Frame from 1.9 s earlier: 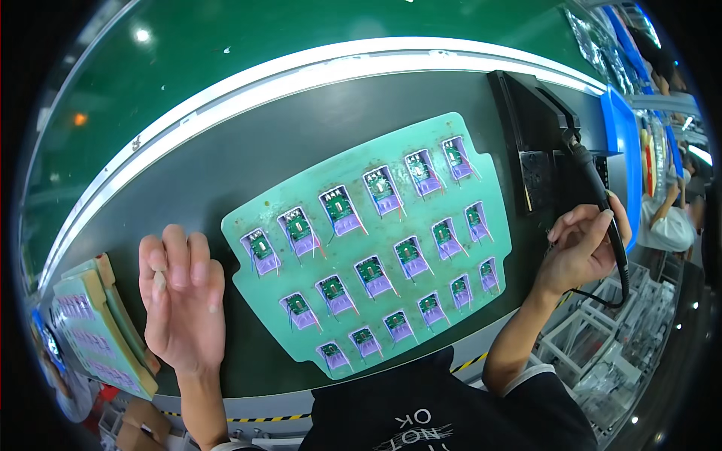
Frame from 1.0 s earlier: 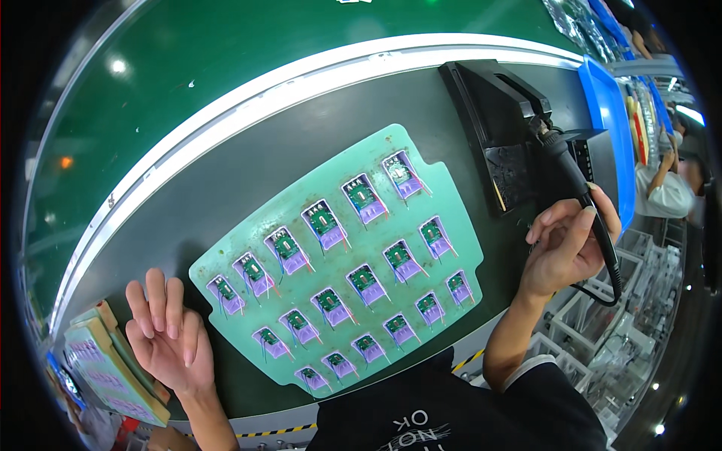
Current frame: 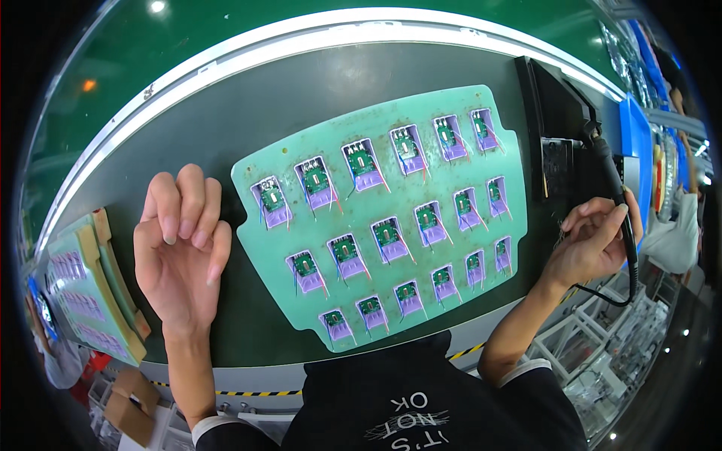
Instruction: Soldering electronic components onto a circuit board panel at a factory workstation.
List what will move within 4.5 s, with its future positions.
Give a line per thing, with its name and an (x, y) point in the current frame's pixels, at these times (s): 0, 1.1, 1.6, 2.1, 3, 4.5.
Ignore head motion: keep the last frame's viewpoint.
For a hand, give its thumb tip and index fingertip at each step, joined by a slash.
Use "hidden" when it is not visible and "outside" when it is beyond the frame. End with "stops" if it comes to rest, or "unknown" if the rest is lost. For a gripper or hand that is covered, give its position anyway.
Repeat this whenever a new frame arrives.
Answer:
left hand: (166, 203)/(167, 235) (160, 215)/(159, 248) (167, 209)/(170, 242) (160, 205)/(164, 223) (176, 214)/(180, 220) (187, 224)/(186, 230)

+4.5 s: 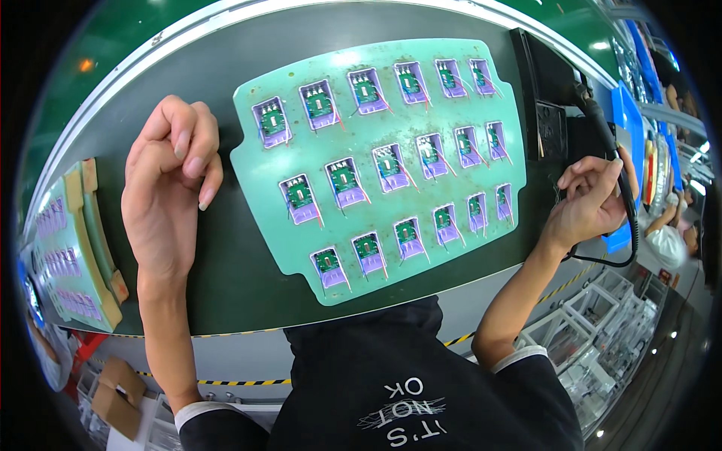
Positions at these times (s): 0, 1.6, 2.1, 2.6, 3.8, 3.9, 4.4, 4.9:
green jig cover plate with 18 windows: (386, 169) (386, 169) (388, 155) (388, 155) (391, 159) (393, 163) (387, 175) (386, 194)
left hand: (179, 144)/(177, 151) (198, 255)/(221, 244) (217, 240)/(227, 196) (216, 232)/(233, 197) (260, 234)/(259, 193) (265, 233)/(266, 192) (265, 252)/(275, 216) (253, 244)/(262, 216)
right hand: (618, 163)/(618, 143) (616, 169)/(635, 164) (615, 171)/(635, 166) (615, 176)/(638, 169) (618, 189)/(636, 181) (619, 194)/(637, 180) (624, 199)/(638, 182) (639, 218)/(633, 180)

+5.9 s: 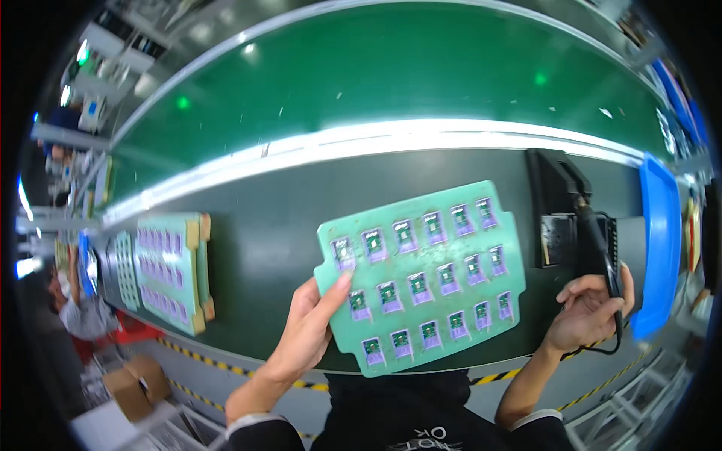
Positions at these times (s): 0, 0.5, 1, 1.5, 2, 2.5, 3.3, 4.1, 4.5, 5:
green jig cover plate with 18 windows: (422, 282) (418, 88) (407, 43) (414, 29) (76, 209) (122, 276) (128, 274) stops
yellow jig base tray with purple parts: hidden (426, 123) (426, 75) (439, 51) stops
left hand: (346, 278)/(362, 269) (317, 113)/(332, 95) (368, 66)/(388, 68) (382, 39)/(391, 44) (76, 240)/(89, 220) (115, 303)/(122, 294) (119, 263)/(129, 265) (205, 86)/(217, 78) (235, 107)/(247, 96) (279, 148)/(289, 129)
right hand: (626, 306)/(624, 262) (598, 286)/(609, 258) (595, 286)/(604, 261) (600, 280)/(603, 252) (616, 278)/(621, 249) (611, 266)/(614, 243) (616, 278)/(626, 259) (575, 274)/(601, 259) (571, 271)/(596, 255) (572, 272)/(594, 252)

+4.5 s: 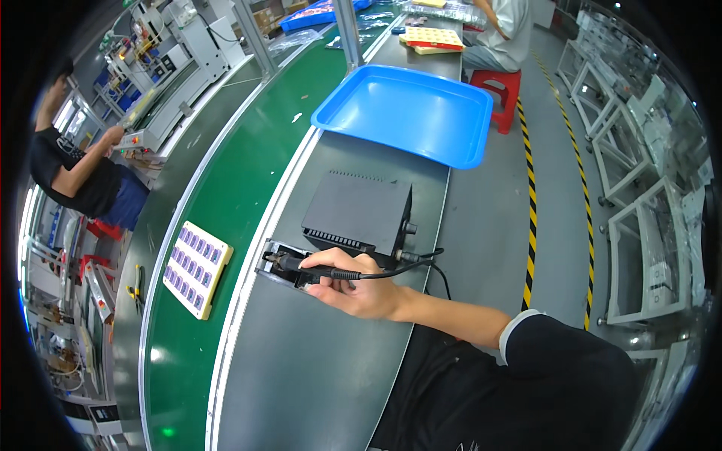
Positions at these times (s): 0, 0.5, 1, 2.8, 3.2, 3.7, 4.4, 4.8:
green jig holding purple circuit modules: hidden hidden hidden (283, 383) (303, 384) (300, 388) stops
left hand: (180, 404)/(179, 392) (216, 402)/(211, 387) (247, 415)/(236, 399) (226, 350)/(235, 358) (281, 329)/(266, 334) (271, 447)/(266, 436) (285, 439)/(260, 415) (289, 440)/(259, 410)
right hand: (314, 292)/(307, 266) (315, 291)/(306, 266) (313, 289)/(307, 273) (329, 255)/(319, 246) (329, 255)/(319, 246) (330, 248)/(321, 240) (330, 248)/(320, 233) (332, 239)/(324, 224)

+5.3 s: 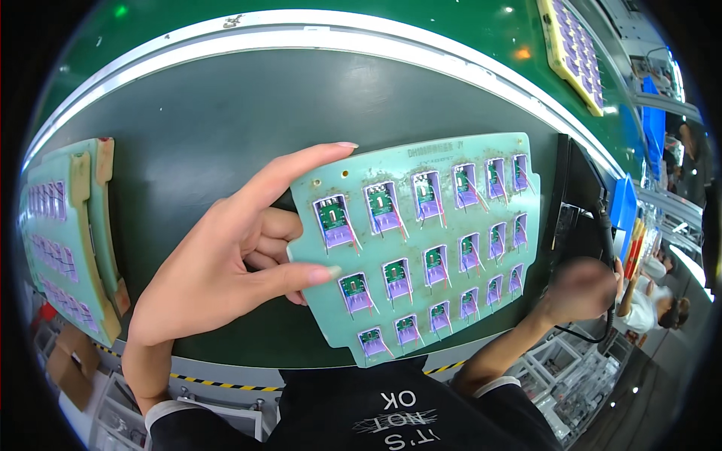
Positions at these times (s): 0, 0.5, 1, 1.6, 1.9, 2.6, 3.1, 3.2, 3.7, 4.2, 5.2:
left hand: (324, 280)/(332, 155) (317, 272)/(323, 155) (311, 266)/(319, 149) (300, 261)/(299, 140) (297, 265)/(288, 140) (291, 264)/(274, 143) (306, 261)/(285, 139) (305, 262)/(287, 141) (317, 257)/(315, 137) (321, 250)/(323, 132) (326, 251)/(341, 134)
right hand: (618, 280)/(617, 257) (617, 281)/(615, 258) (616, 281)/(615, 259) (613, 282)/(612, 260) (611, 282)/(612, 262) (609, 285)/(612, 262) (614, 281)/(616, 260) (614, 278)/(617, 259) (617, 276)/(618, 256) (614, 268)/(616, 250) (615, 263)/(615, 245)

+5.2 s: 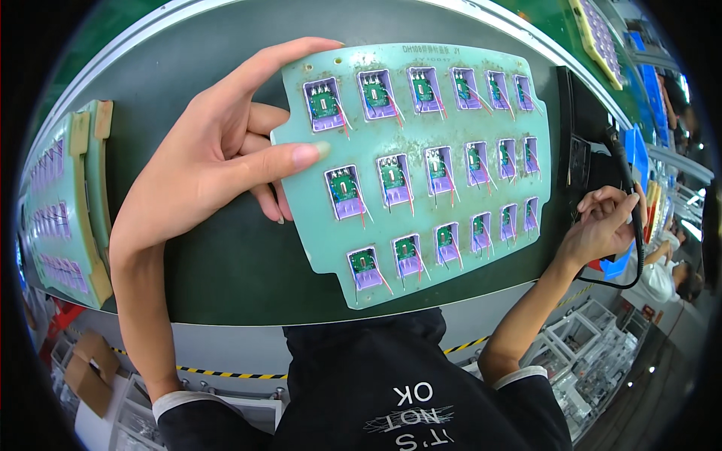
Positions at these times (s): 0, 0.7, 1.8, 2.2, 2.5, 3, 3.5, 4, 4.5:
left hand: (311, 158)/(323, 55) (314, 151)/(324, 53) (312, 153)/(309, 56) (308, 151)/(297, 58) (307, 154)/(292, 59) (303, 157)/(287, 61) (300, 159)/(285, 61) (298, 159)/(286, 61) (298, 158)/(280, 60)

